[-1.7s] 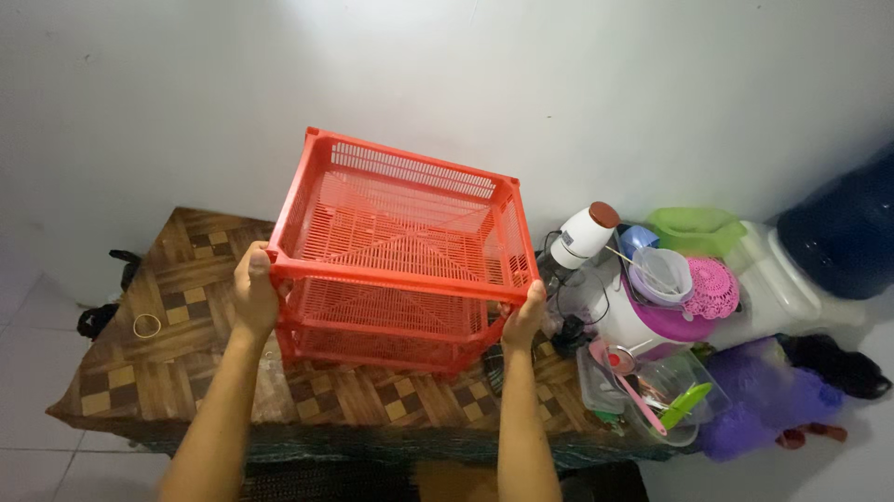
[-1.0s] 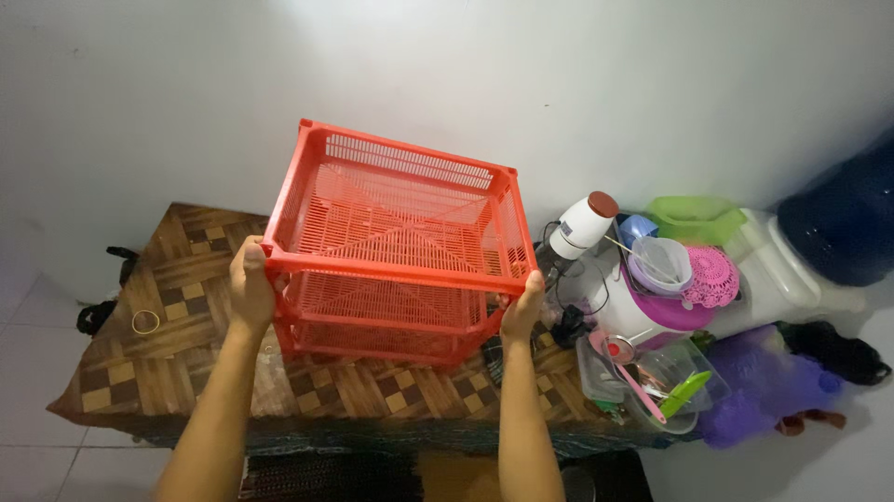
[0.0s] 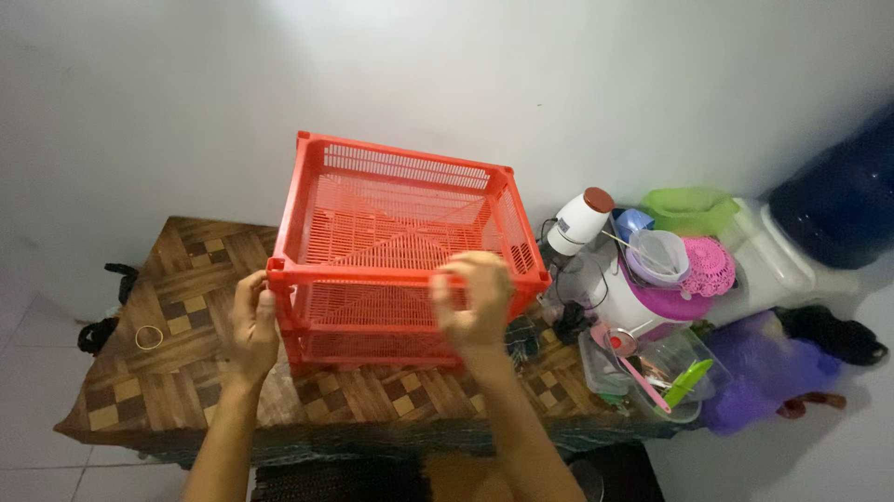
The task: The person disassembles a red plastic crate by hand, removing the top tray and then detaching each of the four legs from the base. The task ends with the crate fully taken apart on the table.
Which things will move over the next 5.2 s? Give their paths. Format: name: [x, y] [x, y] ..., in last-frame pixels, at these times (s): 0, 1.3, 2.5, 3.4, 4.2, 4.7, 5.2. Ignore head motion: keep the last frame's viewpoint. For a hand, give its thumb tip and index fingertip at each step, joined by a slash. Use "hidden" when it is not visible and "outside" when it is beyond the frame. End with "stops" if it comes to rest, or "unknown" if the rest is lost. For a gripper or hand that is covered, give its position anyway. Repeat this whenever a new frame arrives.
red plastic tiered crate: [401, 257] [401, 257] [402, 253] [394, 252] [394, 264] [397, 247] [378, 248]
left hand: [267, 292]/[276, 274] [256, 219]/[263, 213] [305, 171]/[301, 156] [291, 180]/[289, 163] [298, 199]/[280, 176] [504, 161]/[489, 151] [524, 171]/[505, 167]
right hand: [438, 276]/[446, 269] [298, 238]/[313, 232] [311, 141]/[291, 138] [350, 172]/[333, 137] [522, 236]/[516, 217] [536, 232]/[529, 216] [523, 210]/[518, 198]

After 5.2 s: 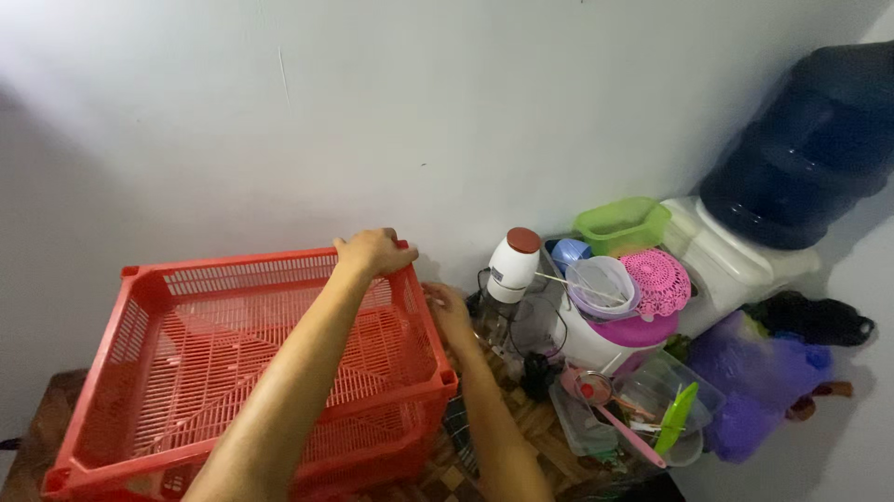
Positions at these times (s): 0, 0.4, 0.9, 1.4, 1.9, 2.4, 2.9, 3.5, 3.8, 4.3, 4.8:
red plastic tiered crate: [265, 383] [259, 383] [258, 381] [263, 379] [258, 383] [259, 385] [264, 379] [263, 379] [257, 377] [268, 385] [258, 363]

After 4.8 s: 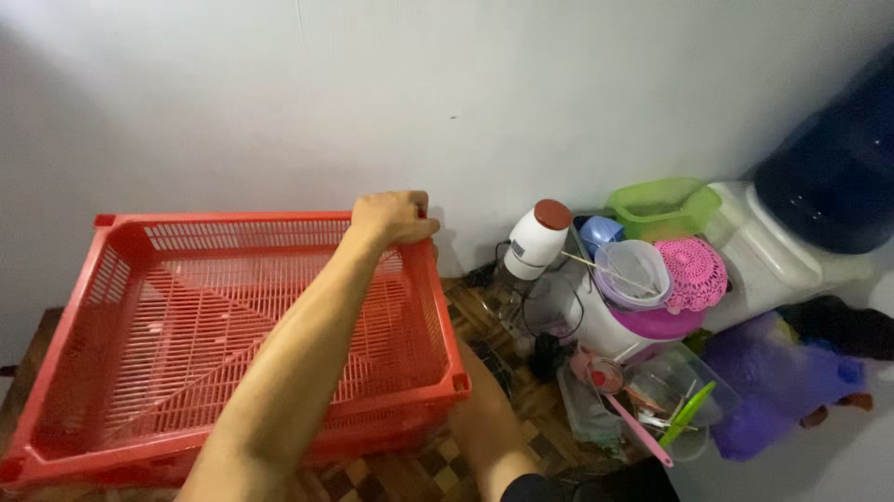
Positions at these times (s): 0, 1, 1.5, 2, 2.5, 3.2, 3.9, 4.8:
red plastic tiered crate: [249, 346] [261, 351] [293, 350] [281, 358] [279, 363] [286, 383] [255, 389] [258, 397]
left hand: [432, 227]/[420, 216] [424, 229]/[416, 224] [407, 219]/[390, 223] [366, 221]/[353, 236] [364, 219]/[349, 237] [315, 249]/[310, 233] outside/[68, 466] outside/[96, 460]

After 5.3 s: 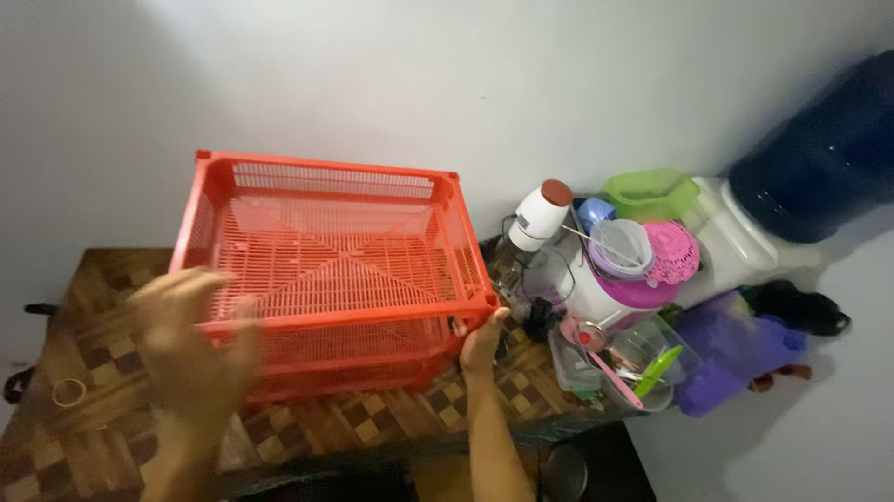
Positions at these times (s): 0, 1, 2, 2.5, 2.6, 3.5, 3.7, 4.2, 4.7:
red plastic tiered crate: [330, 279] [327, 270] [320, 271] [312, 269] stops
left hand: [255, 296]/[231, 284] [471, 320]/[461, 298] [467, 177]/[450, 166] [465, 174]/[453, 168] [465, 177]/[454, 170] [468, 180]/[455, 177] stops
right hand: [508, 309]/[467, 310] [497, 318]/[468, 303] [458, 196]/[444, 191] [459, 197]/[446, 191] [460, 198]/[446, 191] [450, 207]/[450, 191] [451, 208]/[450, 195] stops

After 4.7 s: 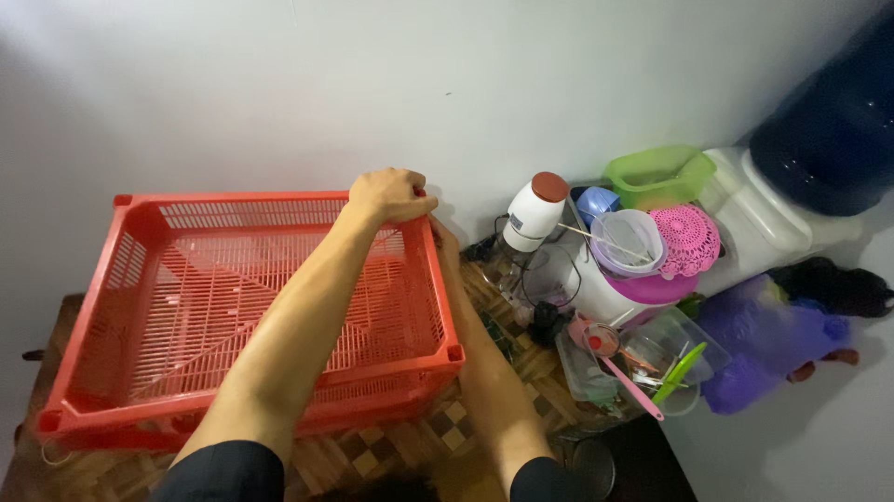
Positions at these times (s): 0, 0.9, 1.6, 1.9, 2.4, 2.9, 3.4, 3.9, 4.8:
red plastic tiered crate: [263, 318] [267, 319] [263, 319] [265, 321] [256, 304] [248, 298] [276, 301] [262, 312] [271, 303]
left hand: [428, 202]/[417, 195] [430, 203]/[418, 195] [435, 212]/[408, 210] [433, 206]/[408, 218] [431, 211]/[406, 217] [385, 232]/[374, 222] [207, 454]/[164, 436] [106, 437]/[126, 393] [383, 422]/[383, 392]
right hand: [424, 226]/[418, 214] [425, 222]/[415, 215] [430, 221]/[415, 216] [432, 222]/[415, 218] [423, 231]/[421, 213] [423, 242]/[419, 227] [420, 312]/[425, 285] [377, 398]/[380, 362] [400, 404]/[404, 359]

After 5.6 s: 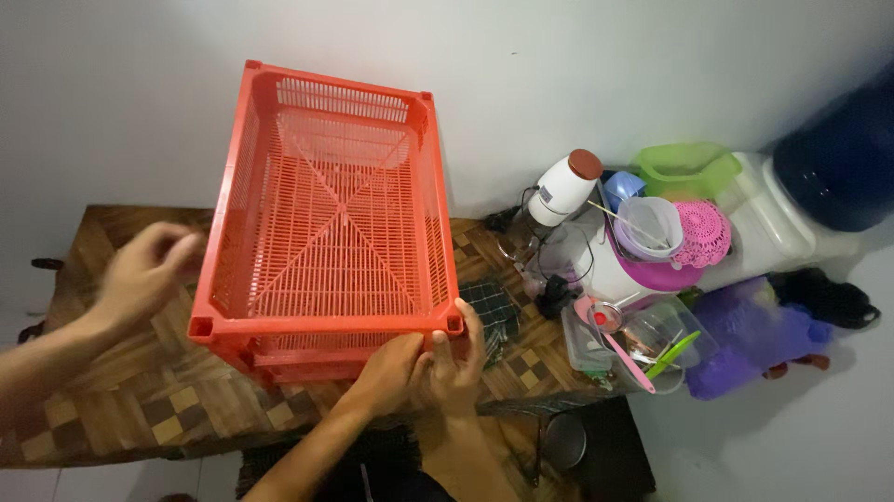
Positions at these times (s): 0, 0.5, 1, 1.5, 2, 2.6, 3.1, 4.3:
left hand: [431, 359]/[428, 348] [432, 361]/[429, 352] [432, 362]/[427, 351] [430, 360]/[429, 347] [395, 367]/[389, 351] [451, 361]/[445, 337] [450, 346]/[447, 313] [448, 327]/[457, 294]
right hand: [442, 334]/[457, 306] [441, 339]/[453, 309] [443, 341]/[457, 309] [442, 343]/[455, 310] [439, 344]/[457, 312] [436, 349]/[436, 326] [438, 334]/[438, 300] [451, 324]/[436, 313]

